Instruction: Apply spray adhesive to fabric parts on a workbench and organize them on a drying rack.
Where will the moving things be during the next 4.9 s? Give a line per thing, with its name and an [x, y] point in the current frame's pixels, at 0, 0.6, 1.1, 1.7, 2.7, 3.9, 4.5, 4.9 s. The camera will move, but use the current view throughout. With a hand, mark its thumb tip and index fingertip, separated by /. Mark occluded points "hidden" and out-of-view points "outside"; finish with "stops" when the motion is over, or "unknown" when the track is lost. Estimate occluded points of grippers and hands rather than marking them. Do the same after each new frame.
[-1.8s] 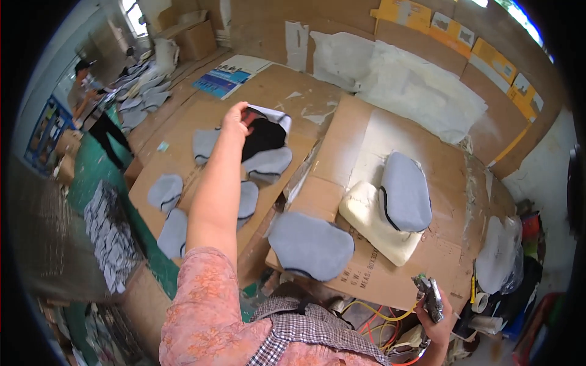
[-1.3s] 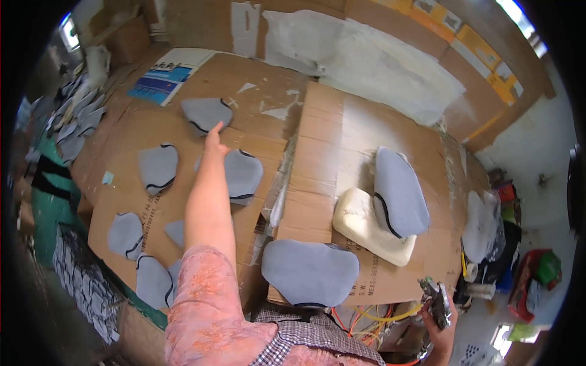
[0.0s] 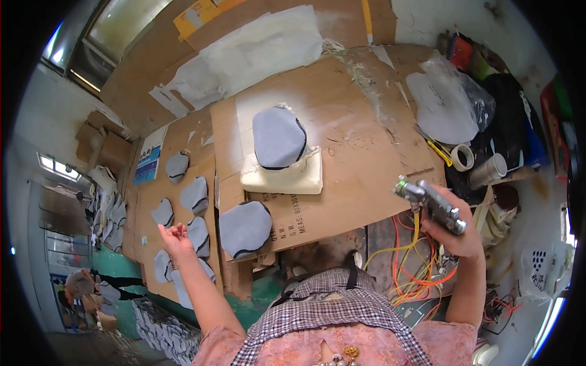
metal spray gun: [432, 205] [332, 281] [244, 268] [295, 185] [411, 172] [455, 165] [408, 160] [317, 180]
left hand: [157, 226]/[169, 233] [175, 249]/[176, 244] [178, 271]/[178, 268] [169, 277]/[171, 273] [237, 189]/[235, 188] [270, 168]/[267, 169] [267, 154]/[266, 157] [287, 154]/[288, 156]
right hand: [427, 223]/[427, 189] [341, 295]/[322, 263] [253, 281]/[232, 250] [301, 206]/[284, 170] [415, 191]/[394, 154] [454, 185]/[444, 150] [406, 177]/[398, 148] [324, 185]/[311, 172]

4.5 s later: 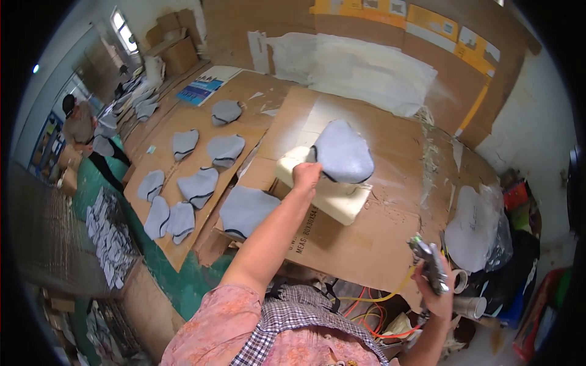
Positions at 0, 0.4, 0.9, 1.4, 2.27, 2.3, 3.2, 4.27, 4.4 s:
metal spray gun: [429, 264] [344, 219] [361, 222] [371, 218] [361, 231] [357, 231] [366, 323] [423, 233] [445, 244]
grey fabric piece with black trim: [343, 153] [348, 158] [234, 164] [148, 242] [173, 251] stops
left hand: [321, 168]/[319, 170] [337, 181]/[337, 183] [182, 171]/[189, 168] [161, 251]/[163, 251] [237, 218]/[236, 212] [255, 210]/[251, 200] [267, 178]/[267, 165] [188, 202]/[192, 200] [198, 197]/[200, 193]
right hand: [419, 275]/[430, 249] [346, 227]/[345, 209] [359, 231]/[360, 212] [368, 229]/[370, 212] [355, 236]/[361, 221] [351, 237]/[358, 221] [357, 331]/[371, 311] [411, 248]/[421, 218] [437, 255]/[445, 228]

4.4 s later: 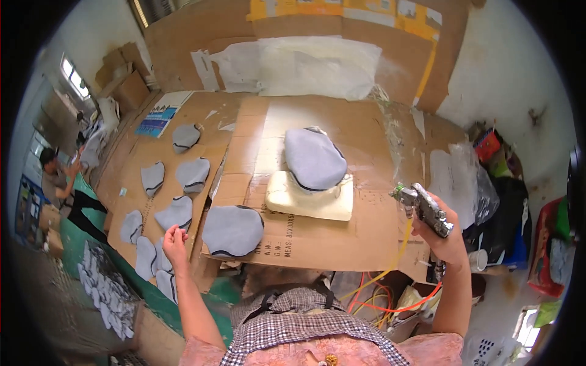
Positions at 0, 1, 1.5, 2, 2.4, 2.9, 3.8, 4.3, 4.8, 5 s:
metal spray gun: [424, 210] [464, 279] [462, 241] [461, 220] [432, 220] [448, 250] [447, 195] [450, 194] [337, 215] [334, 215]
left hand: [177, 230]/[178, 225] [242, 205]/[239, 198] [233, 225]/[233, 220] [226, 226]/[225, 221] [243, 218]/[243, 213] [247, 207]/[248, 202] [311, 181]/[307, 187] [307, 183]/[308, 185] [315, 178]/[315, 180] [313, 171]/[313, 172]
right hand: [418, 223]/[419, 195] [451, 291]/[452, 266] [459, 253]/[455, 225] [458, 240]/[450, 209] [433, 236]/[425, 199] [448, 266]/[445, 232] [445, 213]/[437, 181] [442, 211]/[438, 182] [342, 221]/[334, 206] [339, 222]/[331, 207]

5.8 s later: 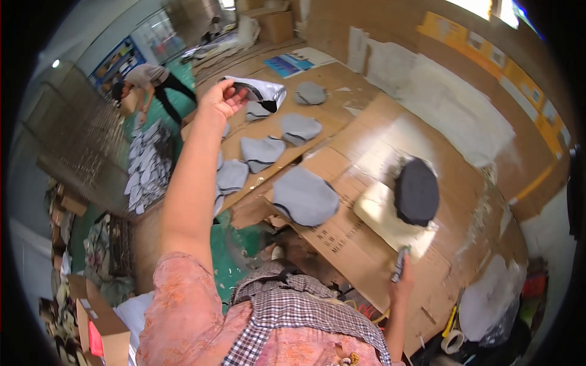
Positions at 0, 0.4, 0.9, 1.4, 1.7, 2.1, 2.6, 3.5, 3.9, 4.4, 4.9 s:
metal spray gun: [399, 265] [404, 272] [413, 276] [408, 281] [405, 275] [431, 306] [444, 287] stops
grey fabric piece with black trim: [256, 94] [223, 122] [219, 93] [226, 111] stops
left hand: [233, 80]/[230, 83] [208, 109]/[207, 111] [220, 98]/[221, 101] [253, 110]/[250, 111] [324, 153]/[328, 145] [385, 243]/[391, 214] [288, 194]/[307, 194] [359, 147]/[348, 137] [359, 183]/[348, 167] [369, 208]/[370, 190] [358, 196]/[356, 187]
right hand: [399, 271]/[406, 254] [398, 273]/[411, 263] [405, 279]/[420, 269] [402, 281]/[417, 274] [398, 278]/[412, 270] [421, 309]/[427, 302] [397, 249]/[406, 237] [374, 275]/[387, 264] [375, 273]/[388, 262] stops

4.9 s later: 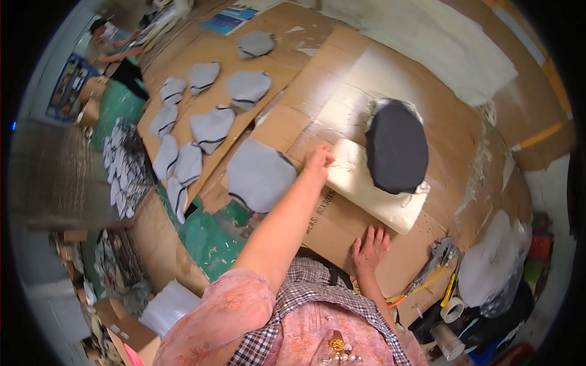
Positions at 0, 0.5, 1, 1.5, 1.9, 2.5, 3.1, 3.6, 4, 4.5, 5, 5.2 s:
grey fabric piece with black trim: [177, 199] [177, 199] [177, 199] [177, 199] [177, 199] [177, 199] [178, 196] [139, 216] [133, 249] [125, 260] [114, 259] [106, 246]
grey fabric piece with black trim: [260, 175] [260, 175] [299, 232] [305, 230] [306, 230] [285, 228] [168, 203] [150, 153] [125, 174] [108, 191] [90, 197] [89, 194]
left hand: [329, 157]/[327, 144] [254, 162]/[273, 165] [347, 165]/[340, 157] [343, 169]/[339, 158] [337, 168]/[337, 169] [272, 168]/[279, 169] [191, 197]/[199, 199] [142, 224]/[146, 224] [136, 260]/[138, 261] [128, 273]/[131, 273] [116, 270]/[117, 268] [110, 258]/[111, 256]
right hand: [358, 242]/[372, 227] [313, 191]/[320, 182] [336, 235]/[336, 225] [340, 229]/[339, 222] [338, 228]/[338, 222] [323, 234]/[321, 227] [190, 182]/[191, 175] [155, 131]/[156, 126] [127, 164]/[127, 161] [104, 191]/[103, 190] [87, 196]/[83, 198] [85, 194]/[79, 195]

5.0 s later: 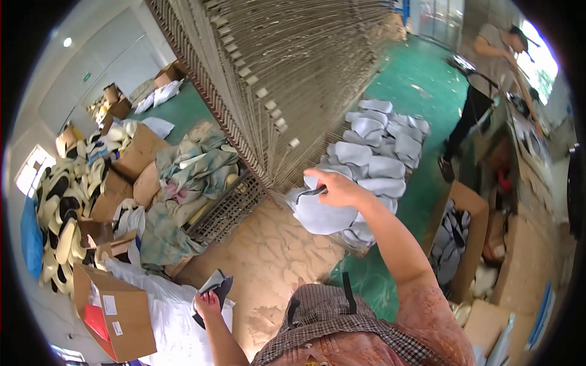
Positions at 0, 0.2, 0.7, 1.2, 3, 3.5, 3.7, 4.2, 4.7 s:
grey fabric piece with black trim: [213, 293] [224, 252] [265, 205] [346, 210] hidden hidden hidden hidden hidden
grey fabric piece with black trim: [500, 347] [500, 347] [500, 347] [500, 347] [500, 347] [518, 331] [537, 279] [537, 263] [558, 267]
grey fabric piece with black trim: [324, 208] [321, 172] [402, 242] [404, 170] hidden hidden hidden hidden hidden
grey fabric piece with black trim: [473, 363] [473, 363] [473, 363] [473, 363] [473, 363] [493, 344] [506, 301] [513, 279] [535, 271]
grey fabric piece with black trim: outside outside outside outside outside outside [488, 327] [475, 313] [440, 299]
grey fabric piece with black trim: outside outside outside outside outside outside [492, 346] [471, 360] [449, 349]
left hand: [196, 292]/[201, 295] [207, 262]/[212, 266] [250, 214]/[253, 215] [352, 227]/[353, 230] outside [479, 353]/[483, 352] [483, 307]/[490, 287] [485, 347]/[488, 345] [457, 331]/[457, 331]
right hand: [322, 196]/[308, 173] [315, 157]/[302, 128] [398, 241]/[396, 223] [413, 173]/[414, 161] outside [521, 339]/[520, 338] [535, 296]/[534, 294] [541, 275]/[540, 273] unknown

